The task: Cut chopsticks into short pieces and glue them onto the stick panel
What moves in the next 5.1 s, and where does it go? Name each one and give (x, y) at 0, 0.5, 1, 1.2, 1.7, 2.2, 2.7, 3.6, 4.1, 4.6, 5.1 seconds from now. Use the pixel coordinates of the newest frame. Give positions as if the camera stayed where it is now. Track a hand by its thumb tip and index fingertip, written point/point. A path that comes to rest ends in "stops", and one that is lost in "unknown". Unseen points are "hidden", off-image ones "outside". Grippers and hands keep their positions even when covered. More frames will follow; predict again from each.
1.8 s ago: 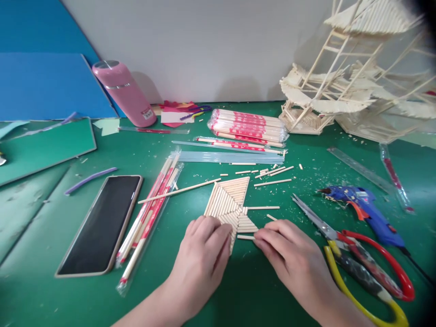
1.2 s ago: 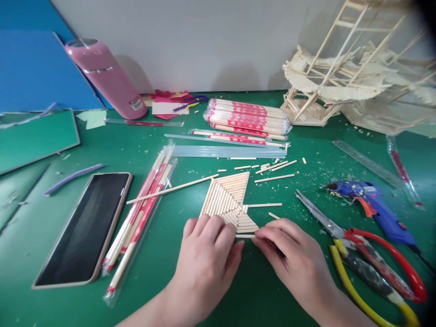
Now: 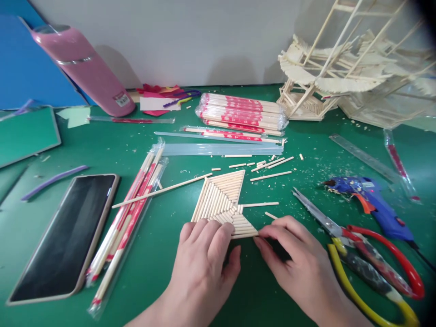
short chopstick piece: (244, 235) (243, 237) (244, 236) (244, 235) (245, 234) (245, 236) (245, 234) (244, 233) (245, 233) (245, 233) (246, 248)
left hand: (231, 243)/(236, 235) (217, 242)/(231, 240) (231, 237)/(234, 237) (232, 238)/(235, 238) (232, 238)/(235, 238) (232, 237)/(235, 237) (232, 236)/(234, 237) (232, 236)/(236, 239) (232, 235)/(235, 239) (232, 236)/(234, 239) (239, 254)/(249, 240)
right hand: (265, 240)/(260, 237) (264, 240)/(260, 239) (263, 240)/(260, 240) (265, 241)/(260, 241) (266, 238)/(260, 239) (264, 237)/(263, 244) (267, 236)/(264, 243) (267, 235)/(260, 238) (269, 237)/(258, 235) (266, 237)/(257, 231) (266, 249)/(258, 252)

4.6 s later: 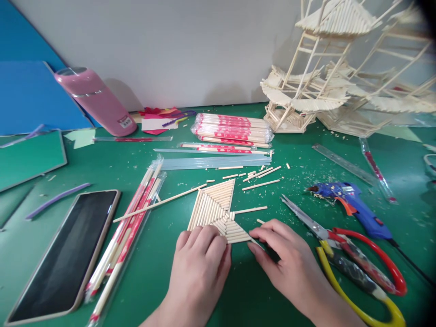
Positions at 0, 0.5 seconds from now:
short chopstick piece: (238, 240) (238, 254)
left hand: (226, 244)/(229, 247) (232, 259)/(241, 246)
right hand: (258, 243)/(249, 237) (257, 253)/(250, 257)

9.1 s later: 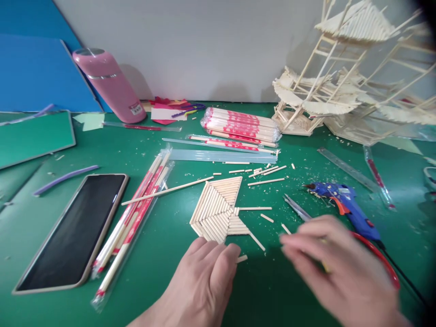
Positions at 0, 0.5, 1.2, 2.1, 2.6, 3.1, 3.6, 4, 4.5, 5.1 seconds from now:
short chopstick piece: (240, 259) (239, 244) (237, 236) stops
left hand: (229, 267)/(244, 255) (215, 254)/(230, 233) (221, 244)/(229, 246) (227, 237)/(227, 243) (226, 236)/(226, 244) (227, 236)/(226, 245) (228, 235)/(227, 247) (227, 236)/(227, 247) (228, 236)/(227, 247) (231, 246)/(230, 238)
right hand: (299, 246)/(290, 239) (255, 246)/(249, 246) (253, 240)/(248, 240) (260, 240)/(257, 240) (258, 238)/(255, 242) (258, 238)/(255, 241) (259, 237)/(253, 240) (259, 238)/(254, 241) (260, 238)/(254, 239) (336, 240)/(338, 232)

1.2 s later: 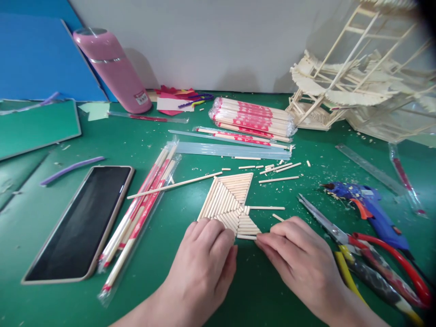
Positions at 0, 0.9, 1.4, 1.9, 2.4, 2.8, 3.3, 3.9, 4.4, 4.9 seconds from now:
left hand: (230, 245)/(238, 247) (236, 237)/(235, 243) (236, 236)/(235, 244) (236, 236)/(235, 245) (237, 235)/(236, 248) (237, 236)/(236, 248) (237, 237)/(236, 247) (240, 247)/(239, 239) (224, 238)/(229, 239) (228, 235)/(231, 231)
right hand: (265, 242)/(259, 242) (272, 242)/(269, 241) (270, 240)/(267, 243) (270, 240)/(266, 243) (271, 239)/(264, 242) (271, 240)/(265, 242) (272, 240)/(265, 241) (361, 248)/(362, 239) (397, 280)/(397, 262) (405, 288)/(414, 272)

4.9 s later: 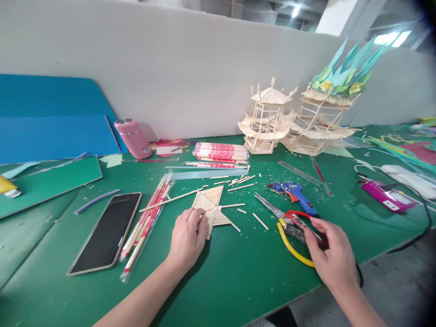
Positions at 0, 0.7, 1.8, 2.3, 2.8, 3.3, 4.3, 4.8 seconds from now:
short chopstick piece: (260, 221) (258, 222) (222, 227) (224, 225) (237, 198) (235, 202) stops
longer chopstick piece: (241, 187) (241, 187) (241, 187) (241, 187) (241, 187) (237, 189) (221, 234) (224, 229)
left hand: (205, 219)/(208, 218) (201, 224)/(205, 221) (210, 235)/(216, 228) (210, 234)/(216, 226) (207, 231)/(215, 224) (204, 228)/(211, 224) (212, 235)/(214, 236) (202, 225)/(208, 222)
right hand: (307, 232)/(310, 222) (271, 222)/(268, 228) (234, 225)/(226, 217) (236, 222)/(230, 213) (245, 200)/(242, 196) (247, 185)/(240, 187) (234, 233)/(229, 234) (236, 228)/(232, 231)

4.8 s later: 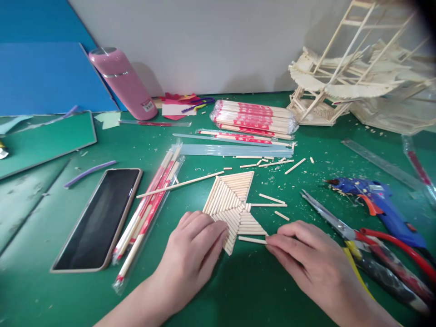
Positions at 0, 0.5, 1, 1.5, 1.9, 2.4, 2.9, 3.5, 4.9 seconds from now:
longer chopstick piece: (254, 240) (251, 239) (251, 238) (251, 237) (254, 236) (262, 234) (256, 234) stops
left hand: (222, 236)/(231, 231) (227, 238)/(235, 238) (227, 239)/(236, 239) (231, 241)/(236, 242) (240, 239)/(236, 239) (240, 233)/(234, 240) (238, 232)/(235, 240) (234, 250)/(237, 240) (243, 235)/(241, 237)
right hand: (275, 245)/(267, 246) (274, 245)/(265, 244) (273, 245)/(264, 243) (272, 243)/(265, 244) (272, 239)/(266, 242) (270, 239)/(267, 231) (280, 237)/(271, 237) stops

